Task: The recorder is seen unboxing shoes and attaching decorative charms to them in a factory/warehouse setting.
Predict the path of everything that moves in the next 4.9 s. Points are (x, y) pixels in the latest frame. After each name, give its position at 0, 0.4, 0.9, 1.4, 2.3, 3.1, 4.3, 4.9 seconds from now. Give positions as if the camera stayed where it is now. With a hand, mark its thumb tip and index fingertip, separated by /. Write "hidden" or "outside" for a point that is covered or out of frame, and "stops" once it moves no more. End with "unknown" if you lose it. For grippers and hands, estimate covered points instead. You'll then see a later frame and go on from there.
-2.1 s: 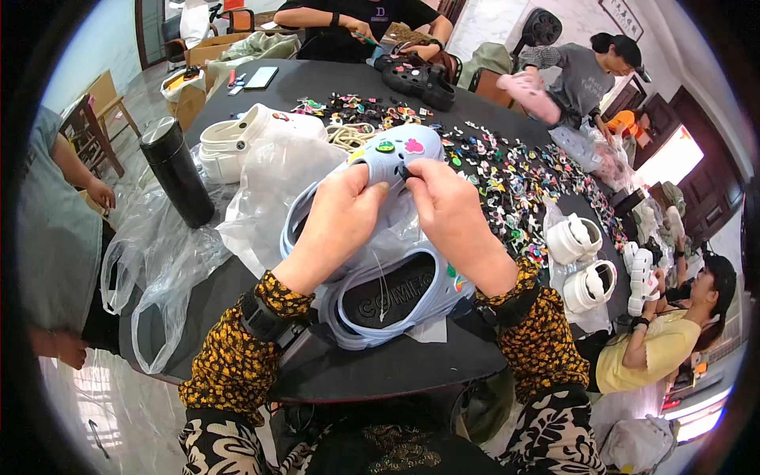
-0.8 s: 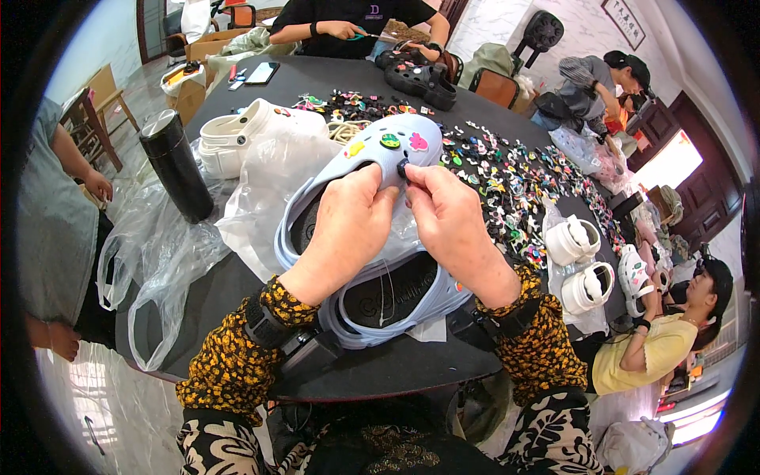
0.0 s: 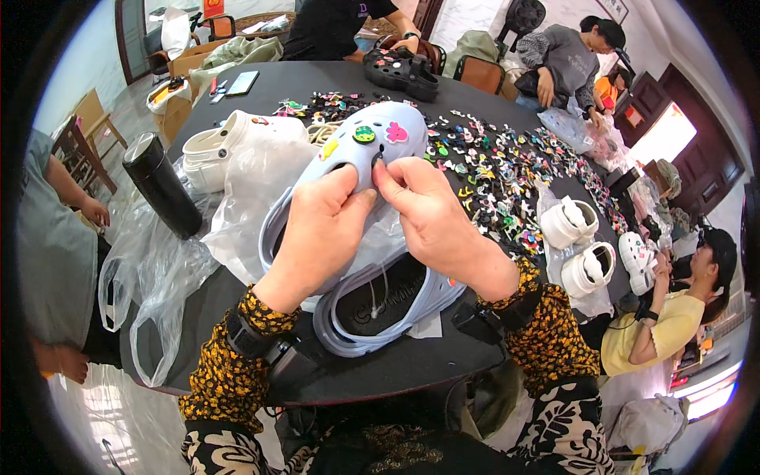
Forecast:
light blue clog with pink, green and yellow charms: (347, 172) (355, 173) (365, 164) (375, 192) (370, 210) (367, 212) (365, 210) (355, 213)
flag-patterned letter charm: (379, 160) (382, 172) (397, 188) (404, 218) (391, 237) (388, 236) (400, 237) hidden
blue flower charm: hidden hidden hidden hidden (513, 266) (506, 266) (446, 183) (415, 182)
left hand: (363, 197)/(344, 204) (358, 192)/(368, 174) (365, 204)/(363, 196) (374, 230)/(367, 224) (357, 255)/(355, 251) (354, 254)/(353, 249) (366, 254)/(372, 249) (374, 254)/(372, 252)
right hand: (398, 202)/(372, 171) (437, 174)/(416, 165) (474, 174)/(461, 163) (493, 198)/(482, 187) (535, 191)/(530, 182) (501, 274)/(503, 263) (450, 183)/(444, 177) (420, 187)/(417, 177)

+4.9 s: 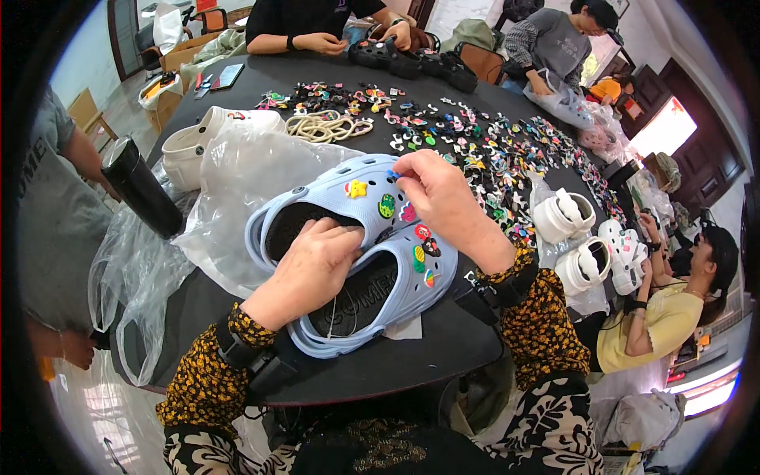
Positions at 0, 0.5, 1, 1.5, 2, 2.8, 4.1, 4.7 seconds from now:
light blue clog with pink, green and yellow charms: (332, 208) (338, 207) (336, 215) (332, 213) (333, 216) (332, 215) (329, 224) (346, 218)
blue flower charm: (393, 176) (397, 180) (393, 189) (390, 188) (390, 188) (391, 191) (384, 204) (394, 194)
left hand: (353, 251)/(351, 249) (358, 252)/(362, 245) (387, 236)/(361, 252) (378, 220)/(351, 242) (380, 225)/(355, 246) (380, 227)/(357, 248) (385, 239)/(360, 256) (383, 240)/(355, 252)
right hand: (403, 180)/(400, 169) (408, 183)/(405, 177) (404, 189)/(399, 185) (401, 189)/(394, 181) (401, 192)/(397, 184) (407, 197)/(393, 184) (412, 224)/(389, 213) (456, 226)/(442, 207)

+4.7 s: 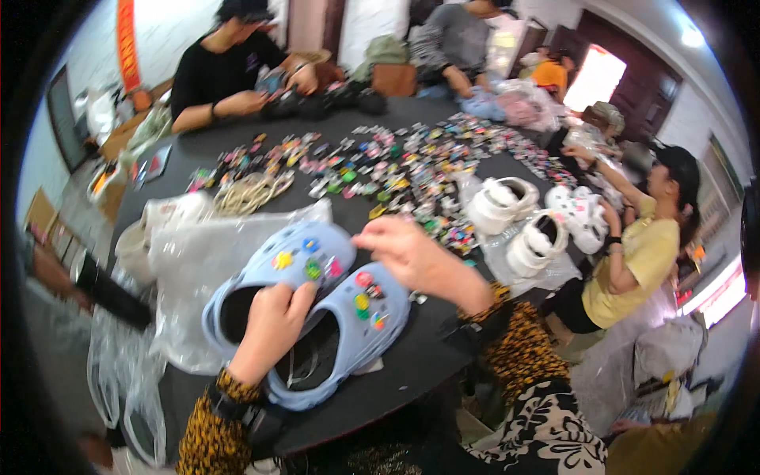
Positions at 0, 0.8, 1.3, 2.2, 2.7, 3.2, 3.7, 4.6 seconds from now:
blue flower charm: (311, 245) (291, 232) stops
white letter Y charm: hidden hidden hidden hidden (388, 243) (387, 251) (382, 261) (383, 294)
left hand: (314, 289)/(295, 306) (294, 294)/(268, 292) (266, 270)/(256, 268) (266, 280)/(252, 287) (266, 285)/(253, 277) (347, 349)/(330, 342) (359, 342)/(345, 327) (374, 367)/(361, 354)
right hand: (378, 255)/(359, 242) (376, 284)/(361, 273) (464, 243)/(450, 231) (418, 258)/(417, 251) (400, 238)/(394, 236) (397, 247)/(387, 246) (387, 254)/(381, 253) (400, 293)/(393, 287)

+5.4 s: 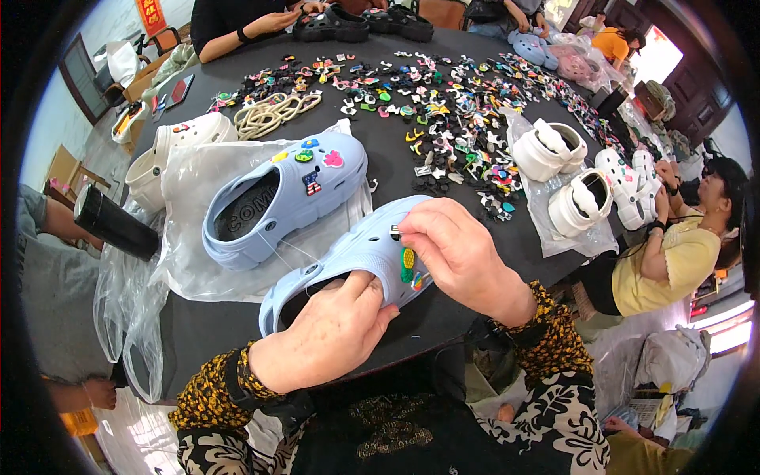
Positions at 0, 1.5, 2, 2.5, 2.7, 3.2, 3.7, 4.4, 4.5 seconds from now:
light blue clog with pink, green and yellow charms: (286, 196) (286, 196) (286, 196) (286, 196) (286, 196) (286, 196) (291, 193) (249, 160) (247, 162)
light blue clog with pineapple and umbrella charms: (356, 268) (358, 270) (358, 259) (350, 266) (350, 266) (350, 266) (338, 262) (287, 238) (283, 241)
blue flower charm: (310, 144) (310, 144) (310, 144) (310, 144) (310, 144) (310, 144) (322, 157) (237, 139) (234, 141)
white letter Y charm: (395, 233) (398, 242) (391, 229) (375, 216) (375, 216) (375, 216) hidden hidden hidden
translucent white plastic shoe bag: (232, 223) (232, 223) (232, 223) (232, 223) (232, 223) (232, 223) (232, 223) (348, 266) (345, 268)
left hand: (387, 317)/(377, 296) (390, 323)/(379, 309) (389, 311)/(373, 295) (286, 268)/(283, 243) (249, 242)/(238, 215) (293, 278)/(270, 209) (305, 260)/(294, 221) (231, 247)/(233, 223) (229, 250)/(230, 224)
right hand: (409, 238)/(408, 227) (444, 231)/(422, 223) (438, 239)/(411, 230) (447, 247)/(431, 235) (437, 252)/(422, 237) (417, 228)/(422, 191) (406, 231)/(407, 188) (357, 184)/(357, 188) (350, 188)/(348, 195)

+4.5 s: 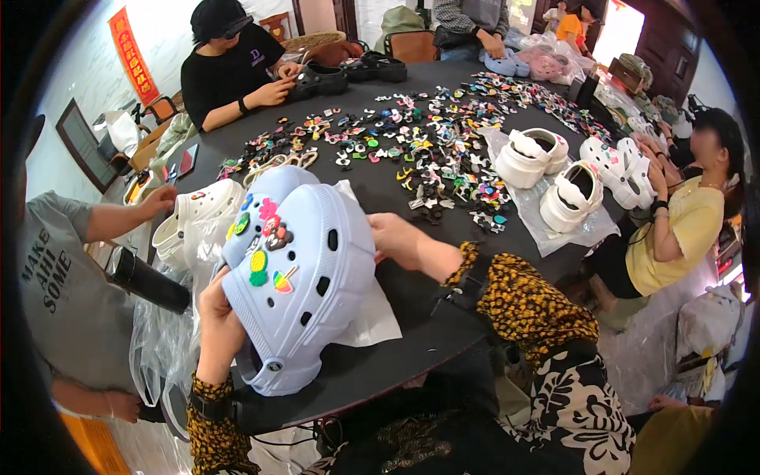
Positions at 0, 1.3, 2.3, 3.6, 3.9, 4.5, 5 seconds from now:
light blue clog with pink, green and yellow charms: (261, 218) (303, 265) (302, 265) (304, 264) (302, 265) (298, 263) (229, 224)
light blue clog with pineapple and umbrella charms: (303, 283) (352, 321) (354, 322) (357, 324) (354, 323) (350, 321) (275, 276)
blue flower charm: (247, 202) (323, 230) (324, 228) (325, 228) (324, 229) (317, 227) (230, 208)
translucent white plastic shoe bag: (360, 299) (243, 261) (243, 261) (243, 261) (243, 261) (243, 261) (344, 289)
left hand: (256, 294)/(255, 272) (298, 321)/(301, 301) (301, 321)/(304, 299) (302, 321)/(307, 297) (303, 321)/(306, 299) (297, 318)/(298, 297) (235, 295)/(235, 277)
right hand: (354, 229)/(355, 235) (483, 189)/(502, 173) (482, 179)/(493, 173) (482, 208)/(489, 211) (457, 185)/(451, 183) (436, 198)/(427, 185) (341, 225)/(346, 243)

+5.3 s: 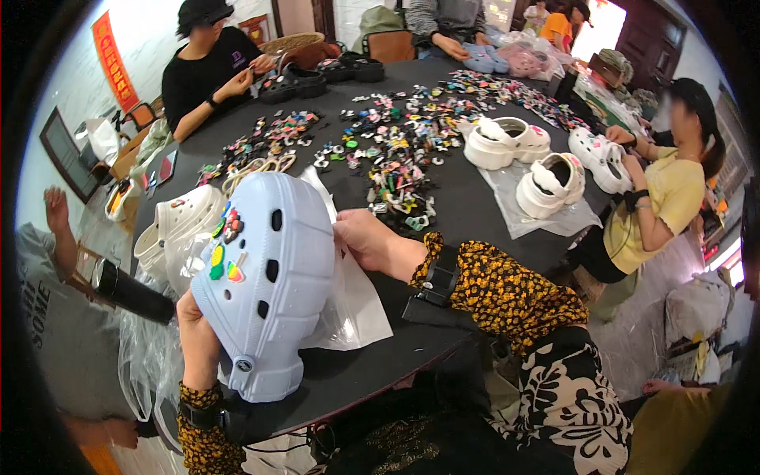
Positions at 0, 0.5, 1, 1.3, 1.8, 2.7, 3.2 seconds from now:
light blue clog with pink, green and yellow charms: (221, 226) (394, 79) (457, 158) (473, 154) (464, 169) (488, 151) (481, 146)
light blue clog with pineapple and umbrella charms: (265, 279) (451, 163) (508, 201) (509, 204) (517, 196) (533, 167) (529, 165)
blue flower charm: (265, 159) (412, 63) (477, 127) (483, 128) (483, 128) (490, 110) (481, 108)
translucent white plastic shoe bag: (338, 285) (503, 152) (455, 199) (442, 187) (424, 166) (450, 155) (447, 155)
left hand: (227, 297)/(227, 282) (383, 154)/(390, 134) (487, 185)/(474, 180) (468, 184)/(462, 172) (390, 181)/(375, 159) (466, 209)/(447, 161) (452, 203)/(440, 174)
right hand: (323, 235)/(322, 237) (526, 161)/(522, 143) (546, 219)/(544, 203) (550, 233)/(564, 203) (468, 270)/(463, 233) (509, 241)/(497, 221) (508, 234)/(497, 211)

